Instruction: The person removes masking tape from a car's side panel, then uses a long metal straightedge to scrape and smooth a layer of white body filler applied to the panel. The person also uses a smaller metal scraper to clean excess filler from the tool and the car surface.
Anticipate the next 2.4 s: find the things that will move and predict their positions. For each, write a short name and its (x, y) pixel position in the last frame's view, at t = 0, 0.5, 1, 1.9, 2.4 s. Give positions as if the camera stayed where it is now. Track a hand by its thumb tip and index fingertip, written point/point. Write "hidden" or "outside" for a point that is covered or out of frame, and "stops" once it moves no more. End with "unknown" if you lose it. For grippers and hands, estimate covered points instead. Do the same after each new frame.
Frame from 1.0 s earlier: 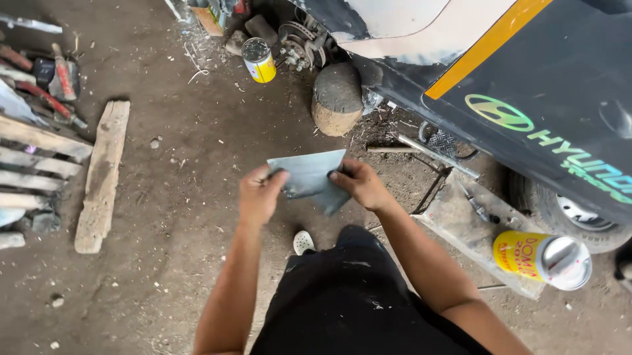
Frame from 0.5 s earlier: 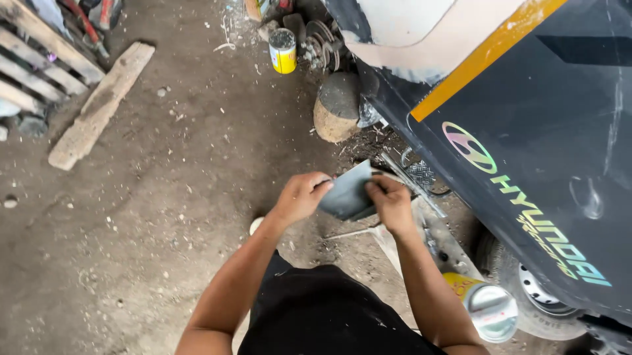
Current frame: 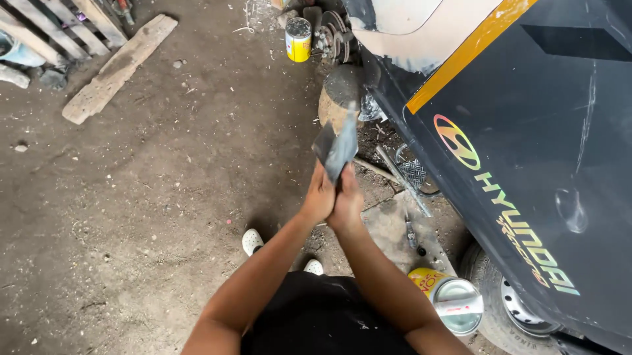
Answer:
wide light gray metal scraper: (343, 147) (306, 166) (324, 178) (348, 177) (374, 177)
small dark gray scraper: (324, 144) (299, 154) (267, 168) (338, 182) (351, 189)
left hand: (336, 170)/(324, 150) (301, 176)/(279, 134) (266, 173)/(268, 130) (331, 174)/(332, 164) (352, 189)/(350, 172)
right hand: (349, 168)/(337, 155) (317, 175)/(314, 174) (340, 188)/(329, 182) (340, 198)/(341, 189) (371, 184)/(373, 177)

